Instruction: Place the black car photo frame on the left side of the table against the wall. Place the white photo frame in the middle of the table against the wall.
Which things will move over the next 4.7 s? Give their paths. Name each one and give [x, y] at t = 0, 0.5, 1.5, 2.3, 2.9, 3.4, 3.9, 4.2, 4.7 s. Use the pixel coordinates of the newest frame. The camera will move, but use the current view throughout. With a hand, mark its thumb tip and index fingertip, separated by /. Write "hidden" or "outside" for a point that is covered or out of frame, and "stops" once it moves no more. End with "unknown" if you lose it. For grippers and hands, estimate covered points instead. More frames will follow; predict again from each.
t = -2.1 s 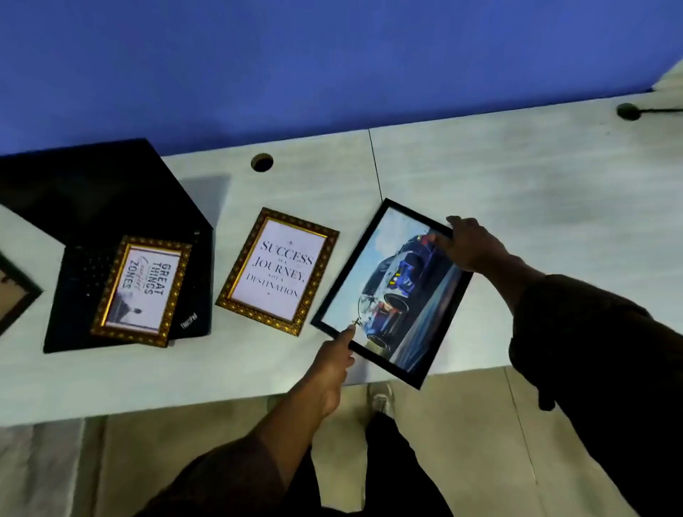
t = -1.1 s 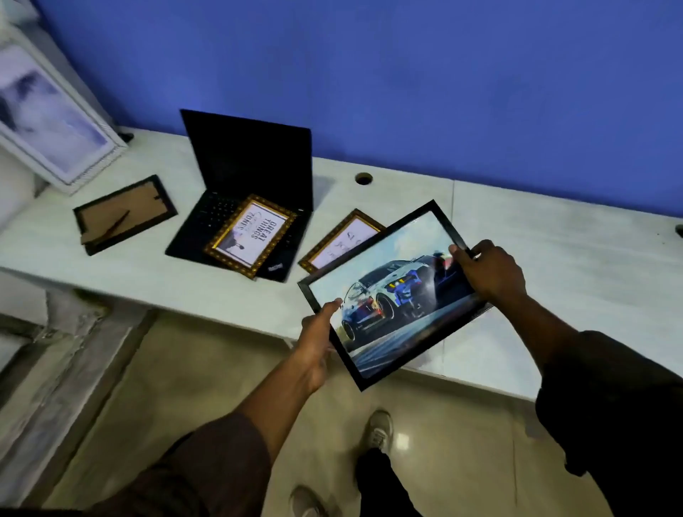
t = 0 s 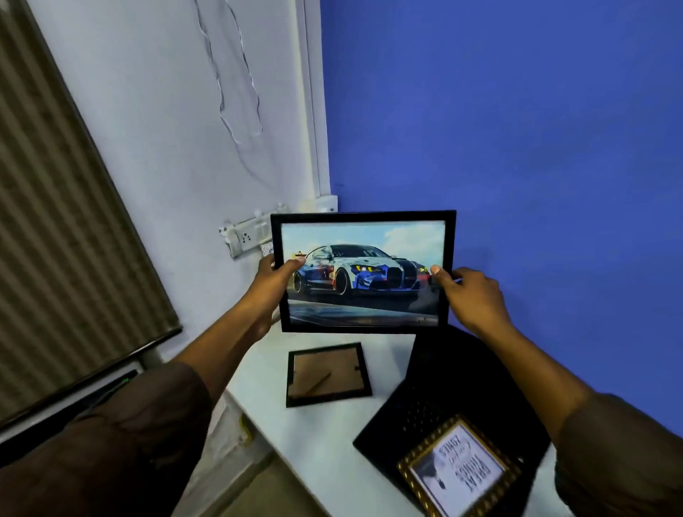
black car photo frame: [363, 272] [369, 239] [403, 299] stops
left hand: [302, 257]/[293, 252] [324, 225]/[314, 223] [370, 273]/[365, 269] [365, 267]/[351, 271] [305, 291]/[293, 289] [275, 281]/[262, 286] [280, 290]/[278, 287] [274, 287]/[274, 291] [279, 251]/[280, 257]
right hand: [435, 265]/[445, 279] [415, 229]/[426, 244] [420, 295]/[431, 308] [423, 291]/[432, 301] [353, 271]/[368, 270] [317, 266]/[333, 263] [321, 262]/[330, 257] [321, 265]/[329, 257] [342, 259]/[349, 257]

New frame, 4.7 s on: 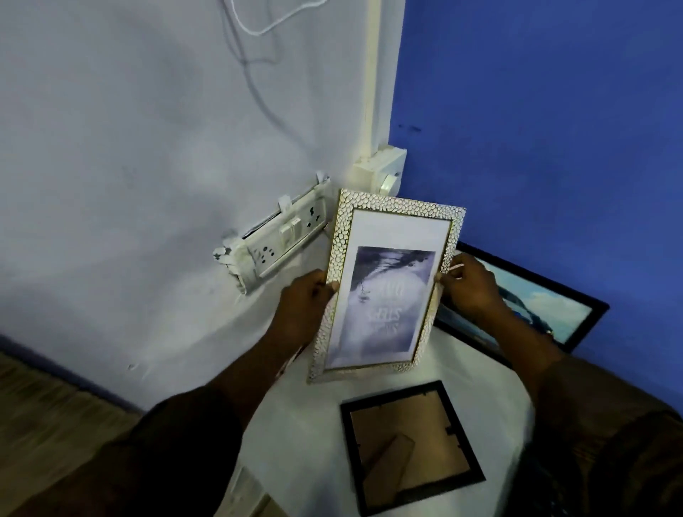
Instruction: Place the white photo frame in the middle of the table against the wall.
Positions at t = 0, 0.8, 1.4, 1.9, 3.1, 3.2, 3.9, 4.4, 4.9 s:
white patterned "Small Steps" photo frame: [384, 288] [530, 374] [595, 320] [668, 201] outside outside outside outside outside
left hand: [338, 280]/[339, 286] [661, 286]/[615, 267] outside/[676, 166] [557, 311]/[518, 302] outside outside outside outside outside
right hand: [437, 275]/[445, 268] outside outside outside unknown

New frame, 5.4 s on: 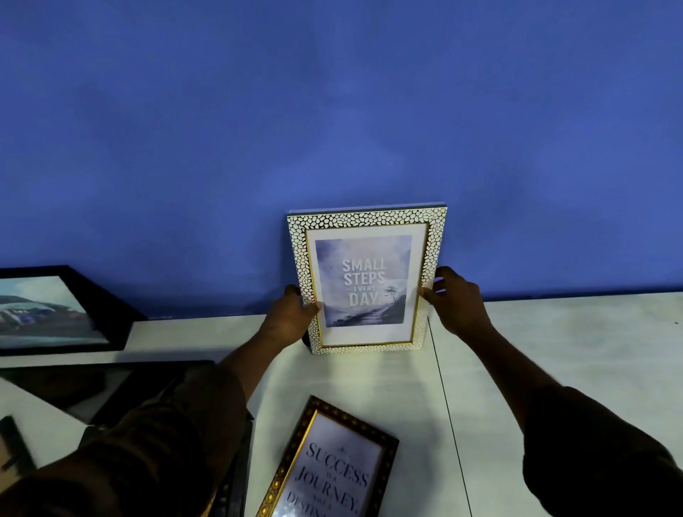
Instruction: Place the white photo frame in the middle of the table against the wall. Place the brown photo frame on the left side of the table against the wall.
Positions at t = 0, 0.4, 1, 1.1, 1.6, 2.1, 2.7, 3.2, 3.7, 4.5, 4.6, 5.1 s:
brown "Success is a Journey" photo frame: [331, 469] [331, 469] [333, 489] [332, 494] [328, 504] outside outside outside outside outside outside outside
left hand: [317, 303]/[305, 297] [320, 388]/[294, 377] [293, 479]/[291, 473] [289, 483]/[289, 479] [257, 515]/[263, 499] outside outside outside outside outside outside outside
right hand: [419, 289]/[428, 282] [410, 370]/[426, 361] [374, 516]/[379, 514] outside/[376, 514] outside outside outside outside outside outside outside outside

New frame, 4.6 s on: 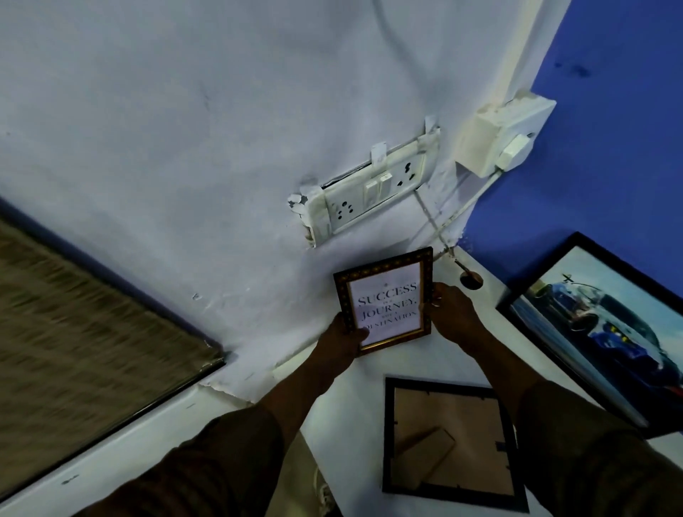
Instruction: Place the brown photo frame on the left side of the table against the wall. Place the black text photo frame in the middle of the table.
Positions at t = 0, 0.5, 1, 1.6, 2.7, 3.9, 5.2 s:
black "Stay Focused" text photo frame: [450, 442] [450, 442] [450, 442] [444, 433] [550, 420] hidden outside
left hand: [373, 331]/[362, 316] [364, 321]/[358, 309] [370, 331]/[340, 322] [407, 441]/[397, 448] [443, 466]/[458, 445] unknown
right hand: [424, 308]/[423, 297] [415, 299]/[416, 282] [432, 326]/[451, 304] [485, 431]/[511, 427] [658, 424]/[624, 436] unknown

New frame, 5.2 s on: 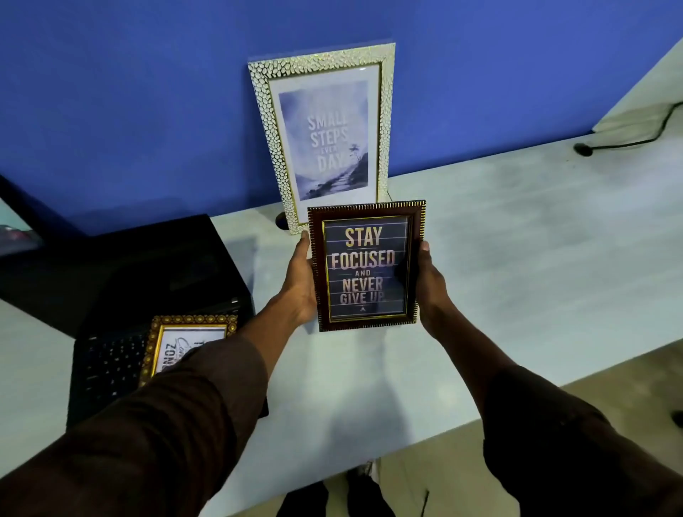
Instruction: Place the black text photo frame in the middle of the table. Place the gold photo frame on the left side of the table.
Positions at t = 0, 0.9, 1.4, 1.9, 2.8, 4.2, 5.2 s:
black "Stay Focused" text photo frame: [366, 265] [378, 274] [378, 274] [378, 274] [378, 274] hidden hidden
gold "Great Things" photo frame: [189, 346] [189, 346] [189, 346] [189, 346] [185, 375] outside outside
left hand: [310, 230]/[347, 250] [299, 290]/[316, 298] [196, 395]/[230, 389] [89, 473]/[120, 462] [124, 395]/[138, 399] outside outside
right hand: [425, 246]/[395, 253] [451, 289]/[429, 300] [339, 341]/[327, 350] [216, 397]/[227, 401] [201, 382]/[206, 370] outside outside

